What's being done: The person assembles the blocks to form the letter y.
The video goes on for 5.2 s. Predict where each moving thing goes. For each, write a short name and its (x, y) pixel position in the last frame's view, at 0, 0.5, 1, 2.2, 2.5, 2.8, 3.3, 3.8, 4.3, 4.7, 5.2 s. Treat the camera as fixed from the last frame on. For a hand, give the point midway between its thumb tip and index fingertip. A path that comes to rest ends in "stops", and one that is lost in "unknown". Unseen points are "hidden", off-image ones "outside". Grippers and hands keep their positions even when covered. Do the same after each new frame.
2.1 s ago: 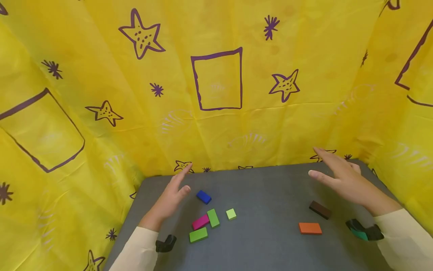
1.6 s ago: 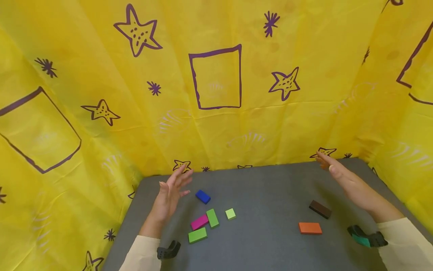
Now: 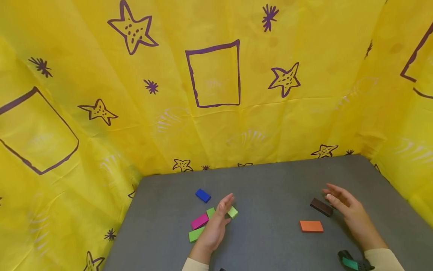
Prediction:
small light green cube: (233, 212) (233, 212) (236, 213) (239, 215) stops
dark brown block: (322, 208) (322, 208) (323, 206) (323, 205) (324, 204) (323, 202) (312, 198) (296, 196) (276, 200) (266, 206) (259, 211)
left hand: (226, 199) (238, 210) (235, 213) (239, 217) stops
right hand: (327, 192) (317, 202) (315, 205) (316, 204) (316, 203) (316, 201) (307, 199) (290, 197) (272, 202) (261, 209) (255, 213)

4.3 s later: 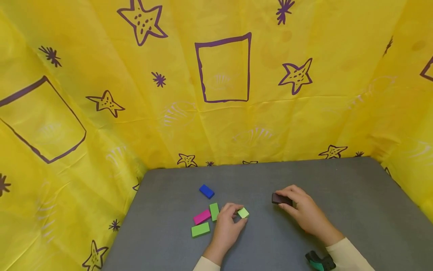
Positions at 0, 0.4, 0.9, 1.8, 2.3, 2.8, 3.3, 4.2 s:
dark brown block: (282, 199) (271, 205) (263, 209) (256, 205) stops
left hand: (244, 215) (246, 217) (246, 216) (241, 217) (243, 217) (243, 217) (244, 217) (260, 228)
right hand: (277, 201) (265, 207) (259, 211) (258, 203) (256, 204) (255, 205) (255, 205) (261, 203)

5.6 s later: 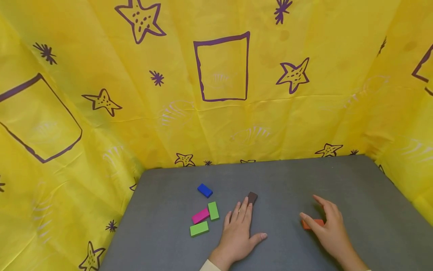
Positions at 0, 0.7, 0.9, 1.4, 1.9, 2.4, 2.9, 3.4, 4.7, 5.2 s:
orange block: (313, 224) (313, 224) (313, 224) (313, 224) (313, 224) (313, 224) (314, 221) (309, 217) (302, 205) (294, 192)
right hand: (307, 207) (313, 213) (320, 212) (324, 215) (315, 220) (312, 222) (314, 221) (309, 216) (301, 207) (293, 194)

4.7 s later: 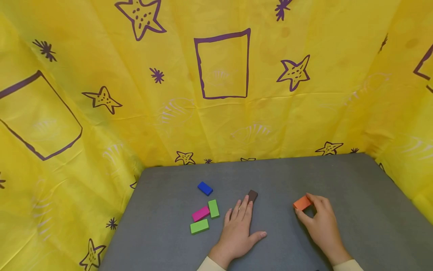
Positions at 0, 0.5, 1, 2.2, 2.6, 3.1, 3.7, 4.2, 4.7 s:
dark brown block: (252, 196) (252, 196) (252, 196) (262, 200) stops
orange block: (302, 203) (295, 190) (282, 183) (271, 189) stops
right hand: (301, 204) (293, 192) (281, 184) (271, 186) (269, 189) stops

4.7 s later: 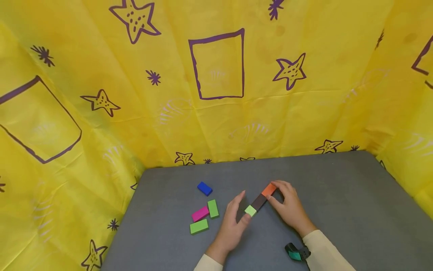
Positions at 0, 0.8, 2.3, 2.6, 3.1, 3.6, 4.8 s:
left hand: (246, 203) (219, 192) (199, 183) (202, 187) (201, 188) (199, 186) (208, 184)
right hand: (267, 191) (250, 227) unknown

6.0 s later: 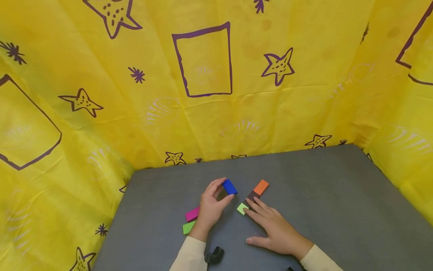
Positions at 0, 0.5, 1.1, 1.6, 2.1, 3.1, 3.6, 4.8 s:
blue block: (229, 187) (235, 192) (236, 194) stops
left hand: (228, 188) (233, 191) (232, 193) (233, 195) (234, 195) (204, 176) (187, 176) (191, 195)

